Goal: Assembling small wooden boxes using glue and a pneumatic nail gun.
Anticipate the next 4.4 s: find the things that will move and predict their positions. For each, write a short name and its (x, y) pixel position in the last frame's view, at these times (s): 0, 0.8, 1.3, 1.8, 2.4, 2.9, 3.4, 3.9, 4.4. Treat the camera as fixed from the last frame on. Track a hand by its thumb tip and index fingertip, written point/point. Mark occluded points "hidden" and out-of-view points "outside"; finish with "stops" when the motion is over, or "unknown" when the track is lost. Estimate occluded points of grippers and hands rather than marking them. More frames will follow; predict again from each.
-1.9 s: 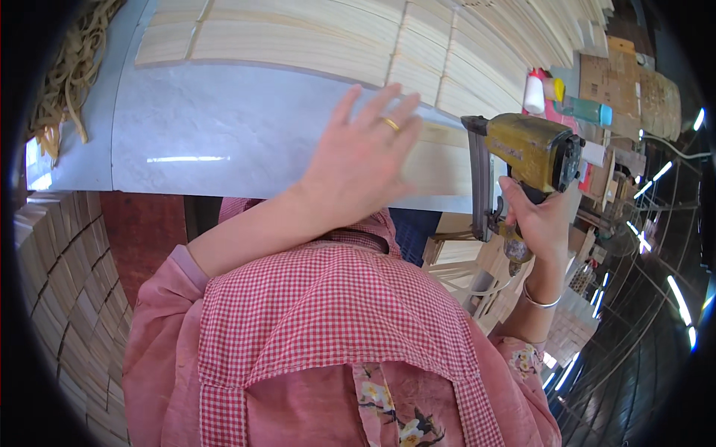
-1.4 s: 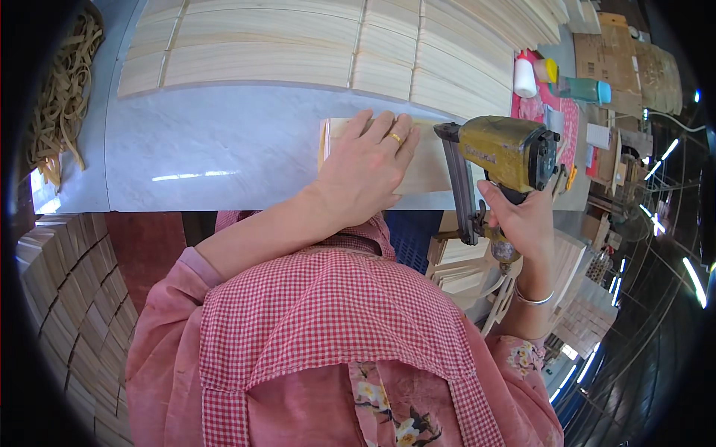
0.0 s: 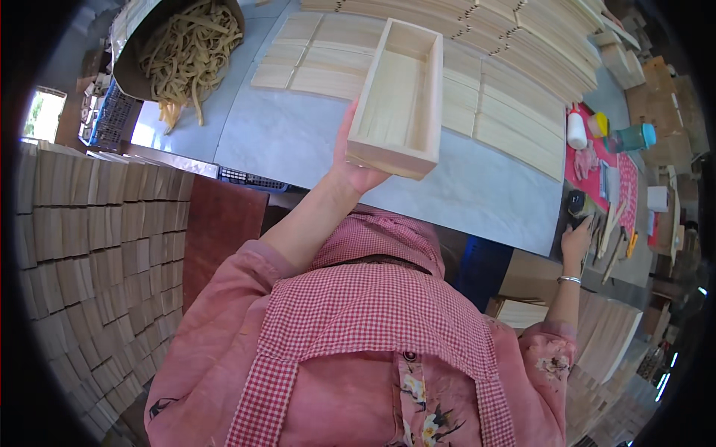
wooden box with bottom: (398, 98) (324, 143) (306, 139) (307, 142) (318, 143) (329, 148) (330, 149) (331, 147) (319, 153)
yellow rubber band: hidden hidden hidden (341, 119) (324, 114) (307, 100) (286, 90) (285, 89) (265, 114)
left hand: (361, 102)/(402, 95) (298, 170)/(307, 154) (378, 205)/(368, 149) (371, 199)/(363, 148) (258, 106)/(252, 90) (273, 109)/(270, 106) (273, 114)/(275, 108) (276, 110)/(275, 106) (272, 105)/(265, 120)
right hand: (573, 228)/(588, 219) (366, 183)/(373, 174) (368, 153)/(370, 156) (377, 151)/(373, 157) (358, 131)/(359, 133) (339, 116)/(338, 122) (290, 83)/(296, 91) (288, 86)/(295, 89) (270, 153)/(276, 94)

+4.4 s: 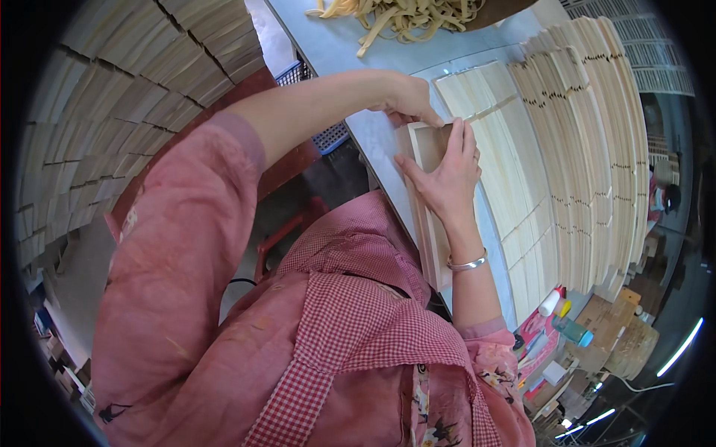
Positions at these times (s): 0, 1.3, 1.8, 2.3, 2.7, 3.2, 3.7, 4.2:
wooden box with bottom: (436, 205) (436, 202) (436, 204) (439, 208) (452, 218) (470, 243) stops
yellow rubber band: (425, 121) (409, 131) (409, 132) (412, 207) (428, 213) (443, 190) (443, 196) (441, 199)
left hand: (439, 124)/(418, 124) (413, 126)/(407, 130) (406, 125)/(403, 129) (415, 133)/(409, 116) (405, 152)/(409, 141) (440, 170)/(431, 173) (448, 197)/(434, 189) (450, 197)/(436, 190)
right hand: (399, 158)/(454, 123) (400, 153)/(459, 121) (395, 155)/(455, 122) (457, 181)/(502, 152) (447, 278)/(491, 259) (420, 227)/(446, 225) (425, 202)/(436, 214) (429, 226)/(433, 211)

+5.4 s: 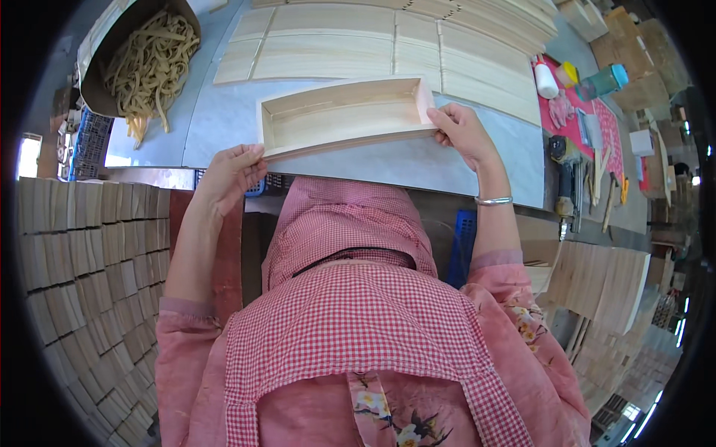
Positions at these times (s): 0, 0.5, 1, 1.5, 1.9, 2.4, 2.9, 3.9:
wooden box with bottom: (347, 115) (341, 117) (343, 114) (342, 112) (339, 115) (316, 118) (291, 104) (205, 70)
yellow rubber band: (349, 142) (345, 142) (349, 143) (336, 122) (326, 105) (312, 84) (288, 57) (194, 27)
left hand: (259, 147)/(263, 151) (258, 150)/(261, 153) (266, 149)/(270, 152) (280, 161)/(262, 101) (276, 163)/(264, 99) (215, 100)/(237, 118) (193, 104)/(227, 113) (164, 66)/(186, 45)
right hand: (430, 109)/(433, 125) (430, 113)/(435, 128) (435, 113)/(438, 126) (434, 126)/(434, 72) (433, 130)/(418, 71) (411, 65)/(398, 109) (377, 76)/(371, 84) (269, 31)/(255, 18)

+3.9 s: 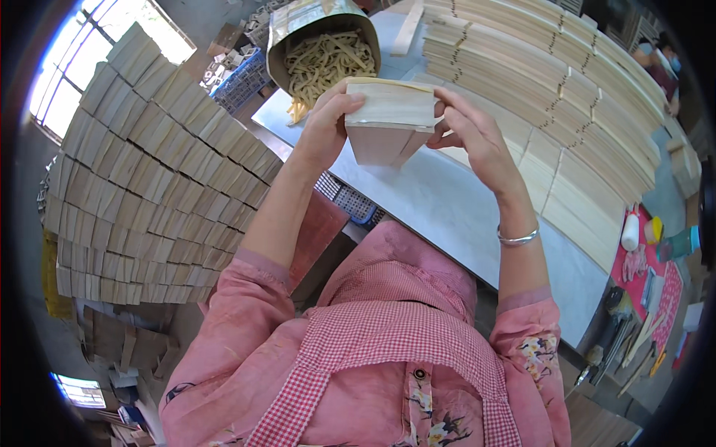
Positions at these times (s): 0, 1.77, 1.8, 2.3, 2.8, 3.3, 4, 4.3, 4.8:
yellow pneumatic nail gun: (614, 314) (614, 314) (614, 314) (614, 314) (614, 314) (614, 314) (619, 312) (633, 307) (573, 287)
wooden box with bottom: (388, 120) (475, 179) (476, 185) (463, 215) (464, 217) (463, 218) (458, 217) stops
yellow rubber band: (389, 83) (539, 196) (538, 202) hidden hidden hidden hidden hidden hidden
left hand: (360, 97)/(377, 88) (497, 217)/(518, 162) (495, 225)/(520, 172) (481, 254)/(510, 247) (479, 258)/(500, 256) (497, 267)/(522, 216) (507, 261)/(524, 217) stops
right hand: (438, 118)/(431, 99) (509, 210)/(511, 219) (510, 219)/(507, 229) (523, 257)/(512, 268) (511, 257)/(509, 268) (511, 259)/(508, 270) (608, 321)/(621, 325) (614, 322)/(623, 326) (559, 311)/(576, 293)

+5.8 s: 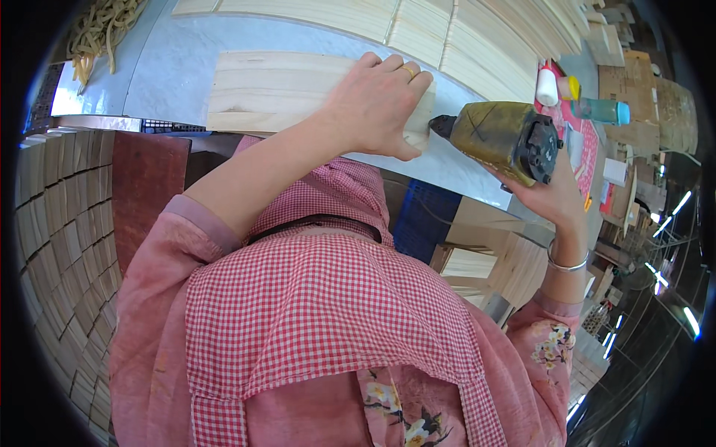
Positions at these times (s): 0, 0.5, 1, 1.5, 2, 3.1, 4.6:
yellow pneumatic nail gun: (502, 140) (501, 140) (509, 140) (531, 165) (531, 153) (542, 177) (542, 177)
wooden box with bottom: (320, 97) (319, 97) (321, 96) outside outside outside hidden
yellow rubber band: hidden hidden hidden (469, 13) outside outside hidden
left hand: (415, 136)/(418, 82) (415, 134)/(419, 81) (398, 129)/(430, 63) (308, 101)/outside unknown
right hand: (499, 168)/(513, 141) (500, 169)/(511, 141) (499, 164)/(514, 139) (532, 185)/(547, 170) (529, 171)/(547, 162) (253, 100)/outside unknown

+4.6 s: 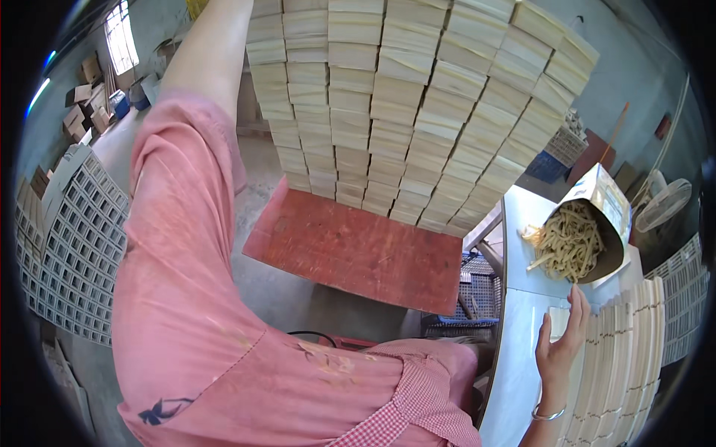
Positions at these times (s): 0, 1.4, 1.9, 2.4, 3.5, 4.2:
grooved folding wooden strip: hidden (536, 404) (529, 405) (557, 418) (514, 409) (502, 409)
left hand: (239, 20)/(245, 21) (455, 77)/(440, 62) (546, 320)/(559, 320) (526, 348)/(529, 347) (519, 376)/(537, 367) (500, 369)/(534, 358)
right hand: (550, 321)/(572, 290) outside outside outside (500, 422)/(510, 423) outside

